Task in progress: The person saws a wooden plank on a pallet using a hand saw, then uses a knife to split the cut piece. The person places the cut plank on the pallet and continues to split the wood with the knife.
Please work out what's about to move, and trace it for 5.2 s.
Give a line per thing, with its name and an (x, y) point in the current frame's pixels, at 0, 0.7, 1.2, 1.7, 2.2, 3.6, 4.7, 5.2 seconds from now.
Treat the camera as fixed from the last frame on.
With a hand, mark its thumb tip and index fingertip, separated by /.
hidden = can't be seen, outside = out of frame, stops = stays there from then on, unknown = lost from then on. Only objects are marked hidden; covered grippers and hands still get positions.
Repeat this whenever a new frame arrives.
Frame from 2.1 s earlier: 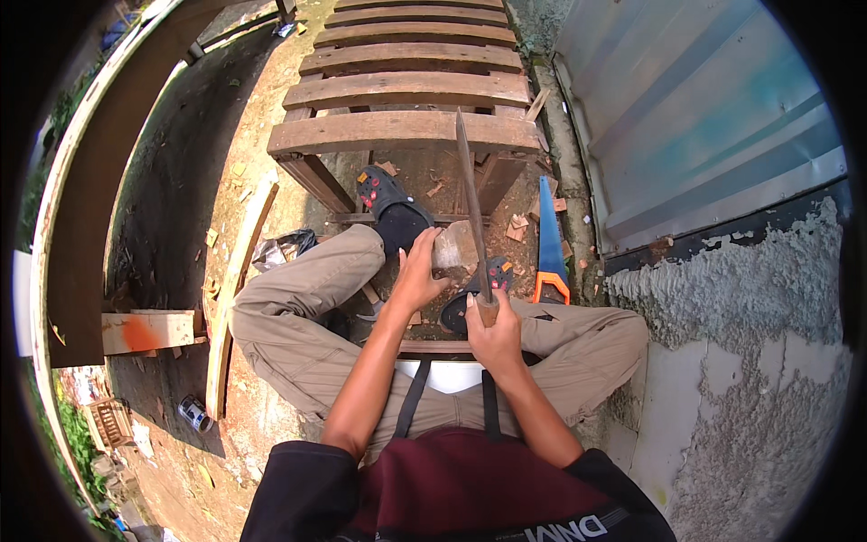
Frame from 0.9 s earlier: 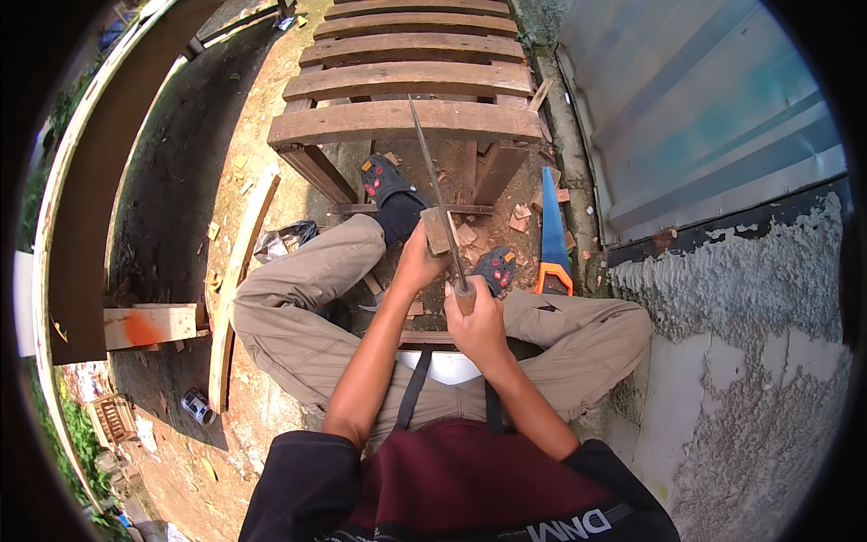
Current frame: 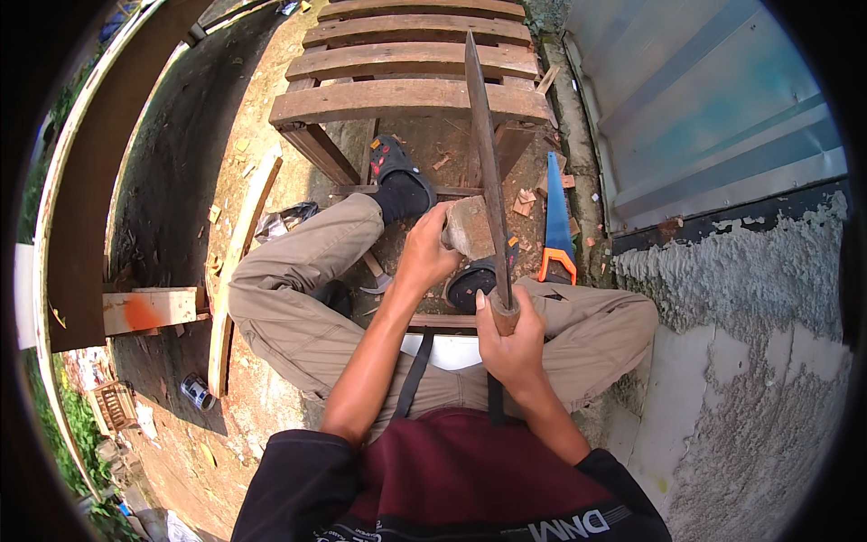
machete with wooden handle: (490, 183) (472, 176) (469, 180) (479, 195) (498, 188) (472, 170) (460, 182) (476, 181)
short thick wooden plank: (469, 228) (453, 209) (453, 213) (460, 228) (472, 232) (455, 205) (451, 215) (459, 214)
left hand: (465, 246)/(458, 207) (452, 239)/(432, 197) (449, 245)/(437, 204) (458, 254)/(445, 209) (456, 254)/(448, 208) (467, 242)/(441, 188) (456, 253)/(435, 198) (464, 258)/(439, 192)
right hand: (479, 299)/(489, 296) (469, 265)/(478, 264) (467, 273)/(477, 271) (473, 287)/(483, 291) (482, 295)/(494, 298) (475, 257)/(487, 257) (468, 270)/(479, 269) (476, 273)/(487, 268)

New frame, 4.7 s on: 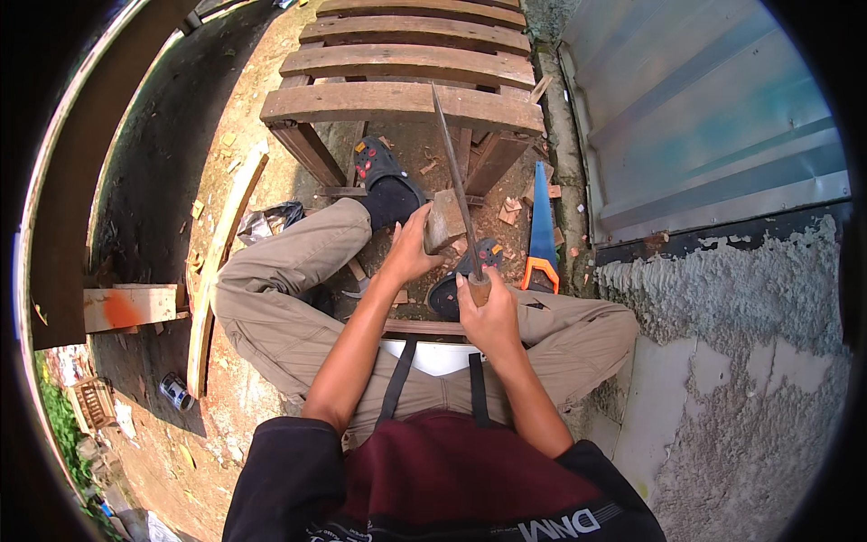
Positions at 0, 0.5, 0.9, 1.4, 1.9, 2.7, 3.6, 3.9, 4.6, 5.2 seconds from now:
machete with wooden handle: (459, 190) (475, 190) (531, 176) (524, 169) (466, 188) (474, 181) (475, 187) (479, 170) (476, 186) (483, 192)
short thick wooden plank: (444, 221) (454, 221) (488, 219) (492, 199) (449, 213) (457, 217) (453, 210) (449, 198) (446, 211) (422, 236)
left hand: (447, 259)/(430, 203) (456, 265)/(435, 197) (468, 254)/(466, 206) (477, 247)/(471, 193) (448, 250)/(440, 204) (457, 247)/(452, 206) (454, 239)/(438, 194) (454, 246)/(443, 202) (449, 255)/(444, 217) (438, 253)/(436, 223)
right hand: (461, 278)/(472, 277) (470, 281)/(480, 276) (507, 307)/(518, 304) (501, 268)/(510, 268) (462, 281)/(472, 277) (478, 308)/(487, 294) (469, 279)/(475, 266) (481, 302)/(486, 284) (471, 314)/(476, 302) (464, 332)/(475, 310)

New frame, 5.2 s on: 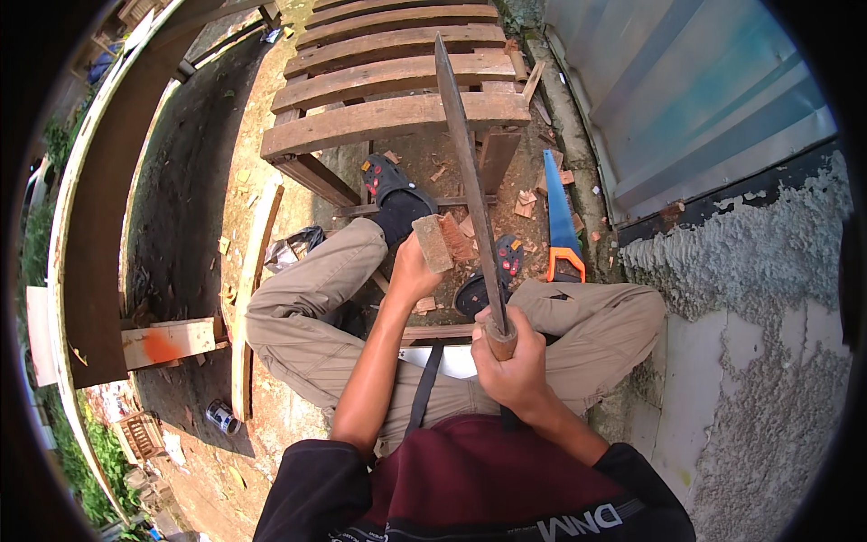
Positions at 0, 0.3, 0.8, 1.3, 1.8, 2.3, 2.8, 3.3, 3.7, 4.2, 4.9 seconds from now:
machete with wooden handle: (474, 194) (441, 234) (423, 242) (440, 207) (461, 183) (472, 182) (453, 218) (429, 265) (445, 265) (448, 271) (561, 178)
short thick wooden plank: (432, 245) (430, 248) (407, 248) (418, 242) (429, 251) (432, 258) (431, 256) (427, 263) (431, 260) (431, 260) (429, 269)
left hand: (451, 259)/(444, 230) (448, 265)/(444, 239) (434, 268)/(427, 237) (412, 243)/(399, 234) (422, 251)/(410, 245) (425, 261)/(413, 253) (421, 258)/(407, 250) (410, 264)/(396, 252) (417, 259)/(408, 264) (414, 262)/(407, 267) (411, 273)/(403, 271)
right hand: (475, 335)/(484, 312) (466, 327)/(473, 311) (456, 329)/(465, 308) (460, 329)/(470, 307) (470, 335)/(482, 308) (470, 337)/(480, 319) (469, 339)/(478, 318) (471, 356)/(475, 332) (484, 350)/(486, 336) (483, 349)/(488, 333) (491, 352)/(497, 342)

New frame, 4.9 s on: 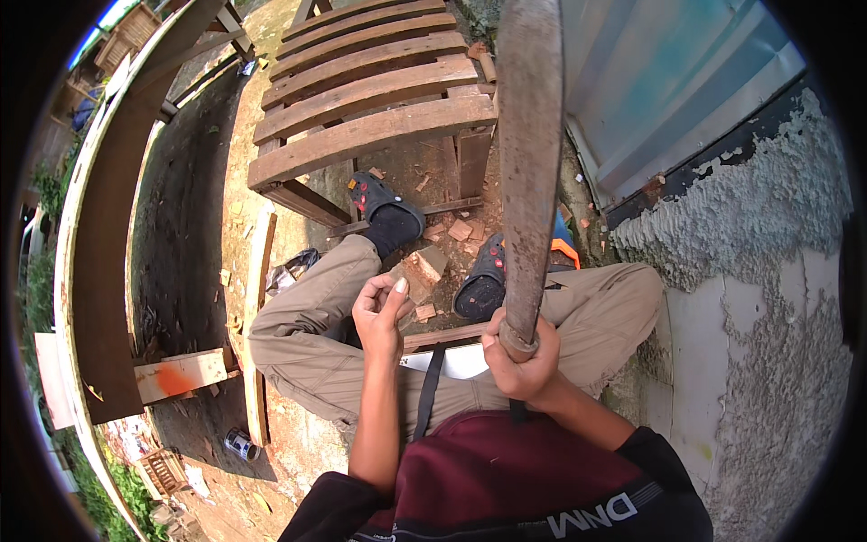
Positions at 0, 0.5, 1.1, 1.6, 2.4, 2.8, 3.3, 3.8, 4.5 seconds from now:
machete with wooden handle: (528, 169) (375, 265) (369, 279) (319, 295) (343, 270) (340, 279) (317, 300) (378, 267) (533, 212)
short thick wooden plank: (417, 275) (408, 275) (402, 276) (399, 273) (401, 272) (403, 274) (401, 281) (397, 278) (388, 232)
left hand: (401, 281)/(394, 280) (372, 290)/(370, 285) (364, 297)/(363, 291) (353, 296)/(352, 291) (359, 295)/(355, 288) (364, 296)/(352, 286) (362, 305)/(353, 291) (355, 298)/(343, 288) (382, 237)/(345, 208)
right hand: (483, 346)/(487, 335) (446, 352)/(451, 329) (435, 355)/(440, 332) (425, 371)/(428, 341) (427, 355)/(430, 329) (432, 361)/(437, 334) (438, 371)/(442, 343) (449, 356)/(451, 338) (519, 288)/(524, 277)

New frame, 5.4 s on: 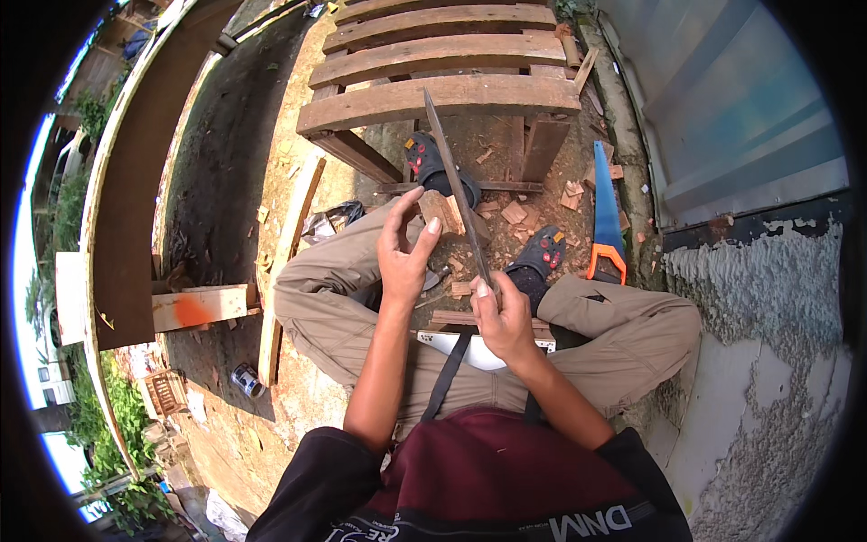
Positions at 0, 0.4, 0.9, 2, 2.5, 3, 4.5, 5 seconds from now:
machete with wooden handle: (461, 199) (440, 239) (432, 249) (410, 265) (412, 260) (377, 261) (398, 272) (358, 280)
short thick wooden plank: (450, 217) (444, 251) (429, 246) (431, 247) (425, 246) (428, 248) (425, 250) (424, 257)
left hand: (436, 223)/(418, 193) (421, 269)/(399, 243) (392, 266)/(373, 242) (383, 266)/(367, 250) (375, 259)/(361, 242) (372, 273)/(360, 256) (374, 276)/(362, 263) (373, 284)/(361, 269)
right hand: (481, 285)/(477, 283) (476, 307)/(474, 313) (477, 326)/(479, 335) (454, 330)/(462, 321) (459, 319)/(473, 321) (442, 329)/(451, 329) (451, 331)/(467, 334) (436, 344)/(451, 339)

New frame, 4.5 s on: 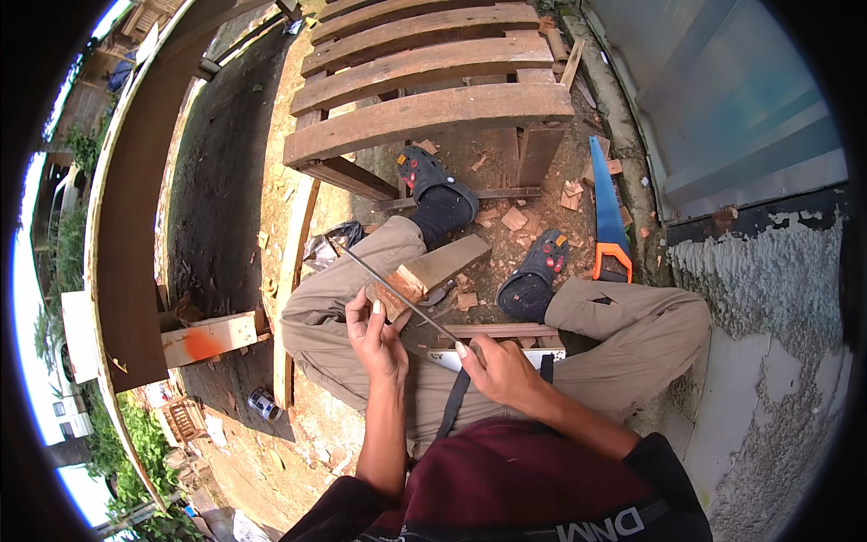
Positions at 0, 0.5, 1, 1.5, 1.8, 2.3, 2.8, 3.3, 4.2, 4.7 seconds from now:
machete with wooden handle: (402, 297) (363, 311) (336, 343) (409, 301) (342, 350) (395, 295) (393, 295) (379, 309) (391, 321) (417, 306)
short thick wooden plank: (428, 272) (428, 278) (427, 282) (428, 283) (428, 282) (430, 281) (433, 283) (441, 288) (440, 285) (436, 293)
left hand: (379, 303)/(365, 291) (379, 311)/(366, 295) (380, 317)/(365, 301) (382, 319)/(368, 304) (380, 320)/(367, 306) (378, 317)/(367, 306) (384, 319)/(373, 309) (403, 322)/(389, 306) (402, 331)/(387, 318) (396, 326)/(381, 316)
right hand: (461, 353)/(476, 353) (446, 370)/(460, 362) (445, 379)/(462, 370) (462, 351)/(477, 352) (444, 386)/(461, 378) (454, 363)/(469, 359) (453, 352)/(474, 354) (455, 367)/(475, 362) (468, 372)/(483, 366) (464, 355)/(484, 361)

